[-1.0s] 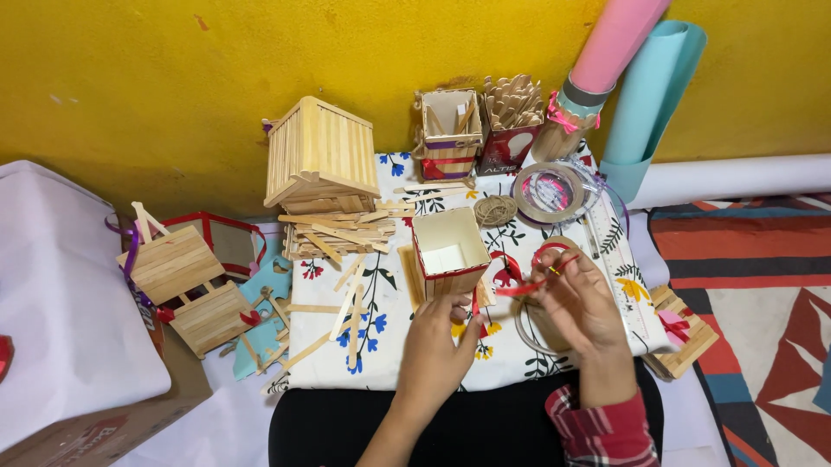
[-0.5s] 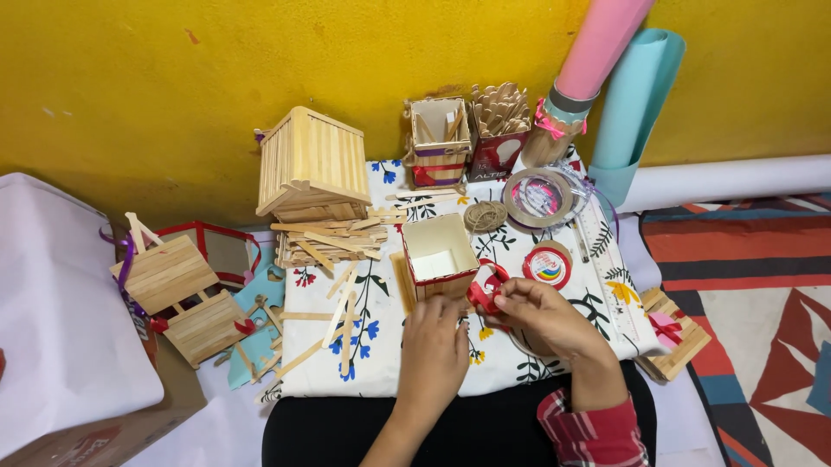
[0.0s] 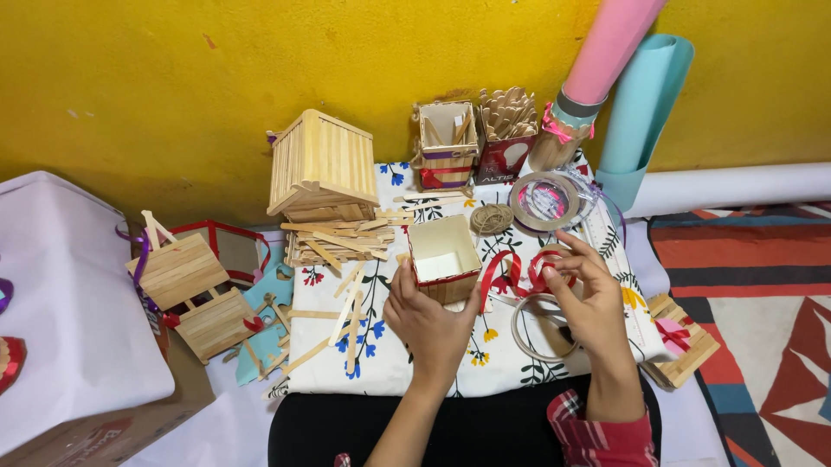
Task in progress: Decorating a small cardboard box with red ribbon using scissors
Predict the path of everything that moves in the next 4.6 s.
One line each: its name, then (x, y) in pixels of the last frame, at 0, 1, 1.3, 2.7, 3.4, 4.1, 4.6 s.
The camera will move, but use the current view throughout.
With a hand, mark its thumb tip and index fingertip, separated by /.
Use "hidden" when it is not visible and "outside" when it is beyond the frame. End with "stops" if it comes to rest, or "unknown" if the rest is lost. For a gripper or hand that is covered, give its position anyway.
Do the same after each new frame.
red ribbon strip: (504, 272) (476, 324) (482, 314) (485, 285) (485, 281) stops
left hand: (480, 284)/(407, 257) (476, 341)/(466, 321) (460, 321)/(458, 314) (451, 309)/(416, 291) (450, 299)/(447, 282) (443, 288)/(446, 276) (443, 287)/(448, 275)
right hand: (543, 271)/(545, 268) (501, 341)/(472, 310) (504, 324)/(501, 308) (520, 271)/(549, 252) (515, 270)/(550, 246) (508, 265)/(551, 247) (508, 265)/(548, 249)

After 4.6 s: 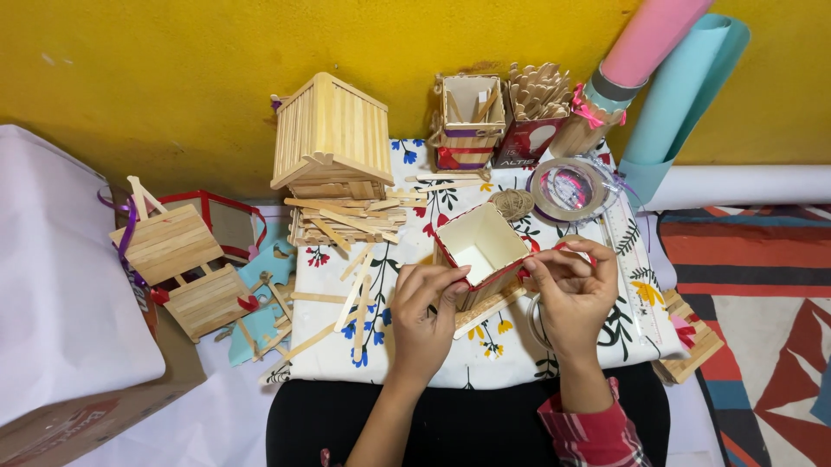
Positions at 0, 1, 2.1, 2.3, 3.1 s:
left hand: (463, 279)/(468, 267) (480, 290)/(474, 270) (477, 286)/(479, 281) (477, 287)/(478, 282) (478, 298)/(481, 284)
right hand: (529, 259)/(573, 244) (526, 261)/(574, 249) (518, 266)/(553, 254) (517, 267)/(545, 260) (520, 274)/(512, 274)

